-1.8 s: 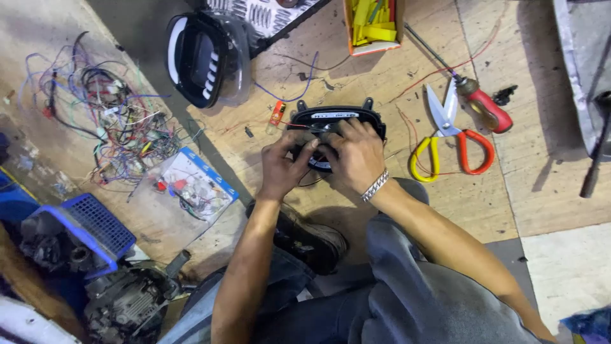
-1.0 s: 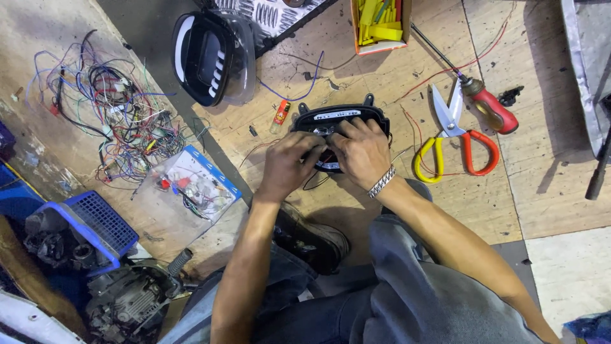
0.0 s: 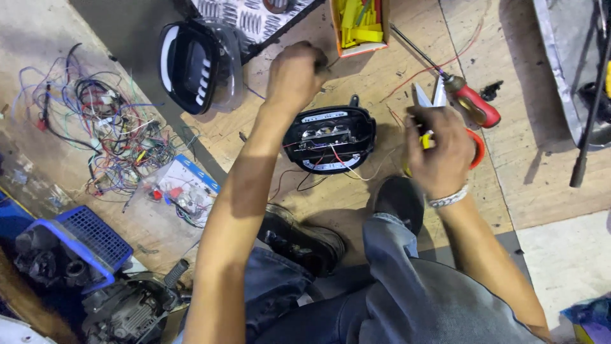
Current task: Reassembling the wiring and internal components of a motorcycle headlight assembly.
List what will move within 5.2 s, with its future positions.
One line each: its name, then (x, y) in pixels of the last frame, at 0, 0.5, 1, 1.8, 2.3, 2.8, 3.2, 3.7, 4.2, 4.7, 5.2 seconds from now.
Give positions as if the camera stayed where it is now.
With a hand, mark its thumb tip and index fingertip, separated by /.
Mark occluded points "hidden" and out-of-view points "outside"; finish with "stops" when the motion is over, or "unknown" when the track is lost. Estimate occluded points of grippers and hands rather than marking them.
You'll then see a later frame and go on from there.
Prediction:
scissors with red and yellow handles: (432, 109) (443, 127) (452, 151) (531, 112) (517, 98) (397, 150) (391, 150) (393, 147) (394, 149) (394, 154) (396, 158)
thin brown wire piece: (327, 67) (321, 72) (313, 79) (350, 118) (363, 120) (354, 123) (341, 133) (349, 157) (358, 162) (357, 164) (352, 153)
left hand: (324, 73)/(324, 67) (322, 79)/(324, 70) (306, 84)/(312, 79) (336, 140)/(335, 128) (336, 137)/(338, 129) (336, 136)/(335, 130) (356, 142)/(346, 135) (353, 139)/(346, 140) (358, 141)/(350, 143) (353, 150)/(351, 140) (350, 161)/(350, 151)
right hand: (409, 120)/(413, 111) (425, 165)/(466, 141) (434, 179)/(448, 143) (485, 115)/(532, 74) (476, 138)/(550, 72) (392, 188)/(393, 154) (375, 176)/(392, 143) (380, 174)/(394, 142) (383, 165)/(397, 145) (386, 172)/(397, 144) (392, 175)/(400, 145)

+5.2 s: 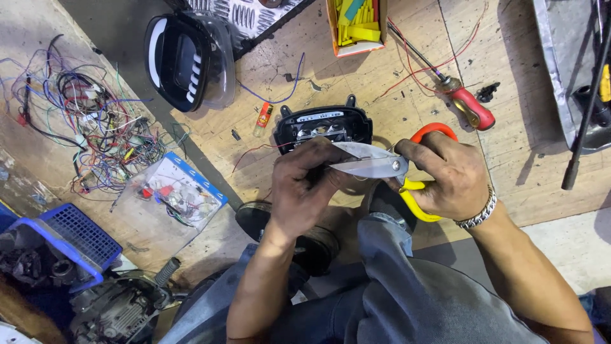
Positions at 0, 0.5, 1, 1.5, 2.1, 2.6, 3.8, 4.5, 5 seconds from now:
scissors with red and yellow handles: (396, 166) (394, 170) (390, 180) (387, 172) (385, 183) (429, 135) stops
thin brown wire piece: (351, 161) (350, 162) (362, 174) (355, 175) (354, 169) hidden (380, 148) (399, 188) (376, 169)
cardboard box of yellow sleeves: (357, 24) (357, 24) (357, 24) (357, 24) (357, 24) (357, 24) (357, 24) (367, 14) (371, 32)
left hand: (349, 168)/(349, 157) (349, 170)/(350, 162) (359, 163)/(361, 159) (346, 156)/(352, 158) (345, 156)/(350, 158) (313, 151)/(320, 146) (386, 121)/(383, 115) outside (349, 1)/outside
right hand: (390, 179)/(399, 150) (383, 181)/(389, 158) (368, 197)/(371, 182) (371, 181)/(382, 157) (359, 193)/(364, 173) (423, 147)/(435, 127) (376, 158)/(401, 155) (389, 173)/(404, 170) (381, 155)/(387, 152)

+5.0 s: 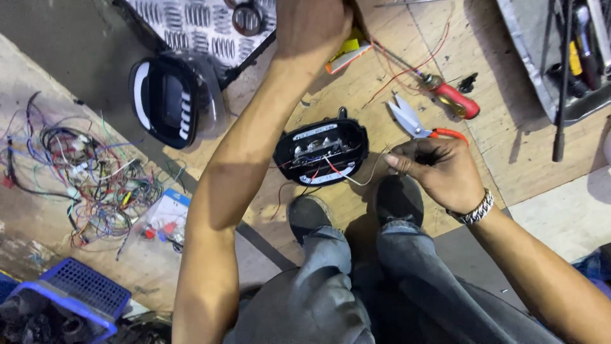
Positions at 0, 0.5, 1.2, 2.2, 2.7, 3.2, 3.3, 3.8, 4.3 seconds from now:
thin brown wire piece: (380, 172) (374, 182) (367, 207) (332, 175) (320, 169) stops
cardboard box of yellow sleeves: (351, 43) (343, 52) hidden hidden hidden hidden hidden hidden hidden
right hand: (382, 158)/(388, 154) (366, 161)/(363, 163) (341, 162)/(338, 163) (323, 166)/(321, 163) (323, 167)/(322, 164) (325, 167)/(323, 165) (325, 167)/(323, 165) (329, 167)/(329, 160) (331, 166)/(330, 162)

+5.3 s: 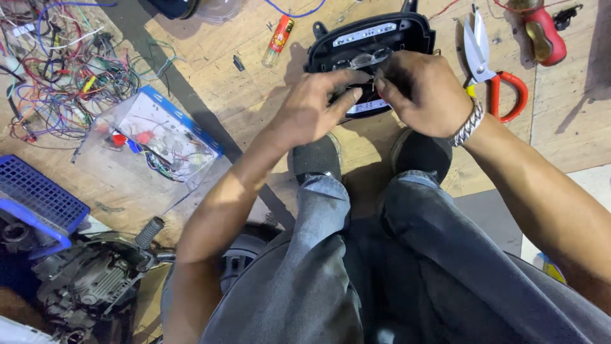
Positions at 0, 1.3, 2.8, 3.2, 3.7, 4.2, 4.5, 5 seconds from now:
thin brown wire piece: (374, 84) (367, 87) (365, 90) (368, 93) (368, 92) (368, 94) (355, 91) (360, 89)
red heat-shrink sleeve: hidden (335, 92) (323, 94) (322, 95) (328, 83) (334, 69) stops
left hand: (362, 94)/(366, 75) (363, 90)/(364, 81) (353, 87)/(354, 84) (352, 89)/(356, 84) (349, 94)/(355, 85) (358, 102)/(358, 88) (352, 89)/(356, 95) (350, 104)/(355, 88)
right hand: (379, 83)/(381, 84) (375, 87)/(371, 83) (363, 94)/(366, 86) (363, 94)/(365, 92) (365, 92)/(366, 88) (368, 93)/(367, 91) (367, 94)/(364, 97) (365, 90)/(364, 87)

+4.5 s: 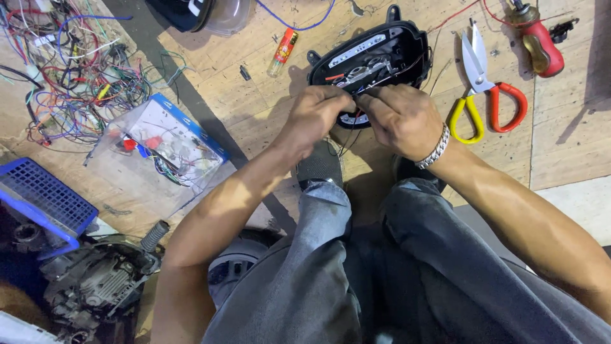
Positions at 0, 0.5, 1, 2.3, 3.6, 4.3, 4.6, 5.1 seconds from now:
black headlight assembly with wires: (368, 71) (368, 73) (367, 72) (368, 78) (366, 84) (374, 78) (370, 75) (370, 75)
thin brown wire piece: (355, 99) (360, 97) (356, 100) (364, 111) (374, 119) (372, 119) (408, 173) (362, 126)
red heat-shrink sleeve: (334, 77) (334, 77) (334, 77) (334, 77) (337, 80) (343, 80) (320, 79) (335, 100)
left hand: (352, 98)/(356, 103) (350, 112)/(355, 97) (350, 106)/(351, 95) (356, 117)/(349, 103) (328, 88)/(328, 86) (332, 86)/(334, 84) (322, 87)/(317, 89) (333, 102)/(333, 76)
right hand: (367, 103)/(364, 105) (364, 98)/(363, 96) (365, 98)/(363, 97) (371, 118)/(372, 111) (375, 121)/(381, 119) (378, 125)/(380, 116) (410, 156)/(385, 140) (375, 140)/(375, 142)

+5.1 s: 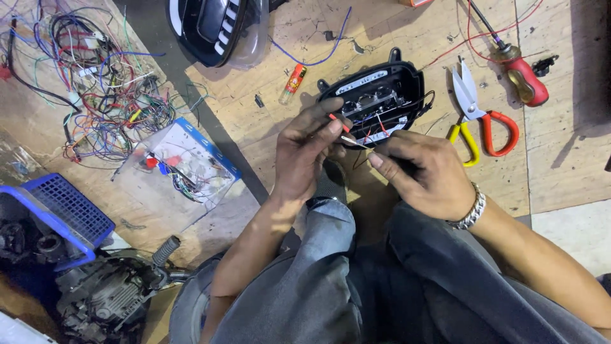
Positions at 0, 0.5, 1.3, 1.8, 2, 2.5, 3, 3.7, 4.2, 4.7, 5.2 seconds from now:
thin brown wire piece: (363, 146) (366, 144) (371, 151) (384, 216) (385, 210) (368, 180) (359, 171) (337, 162) (335, 151) (359, 162) (363, 157)
red heat-shrink sleeve: (339, 123) (336, 124) (365, 145) (385, 204) (380, 176) (358, 143) (354, 138) (350, 133) stops
orange lighter: (294, 83) (294, 83) (294, 83) (294, 83) (294, 83) (294, 83) (294, 83) (294, 83) (294, 83) (287, 94) (405, 152)
left hand: (337, 125)/(338, 103) (333, 123)/(336, 106) (362, 146)/(363, 132) (377, 234)/(384, 231) (385, 264)/(391, 257) (377, 183)/(363, 182) (374, 185)/(371, 183) (343, 181)/(338, 168) (332, 163)/(330, 158) (291, 113)/(283, 102) (369, 177)/(361, 171)
right hand: (374, 158)/(375, 160) (376, 154)/(380, 161) (370, 157)/(372, 133) (390, 191)/(389, 209) (381, 163)/(381, 180) (359, 151)/(359, 151) (352, 147)/(357, 148) (364, 150)/(371, 147) (480, 113)/(484, 110) (429, 132)/(437, 118) (397, 168)/(404, 153)

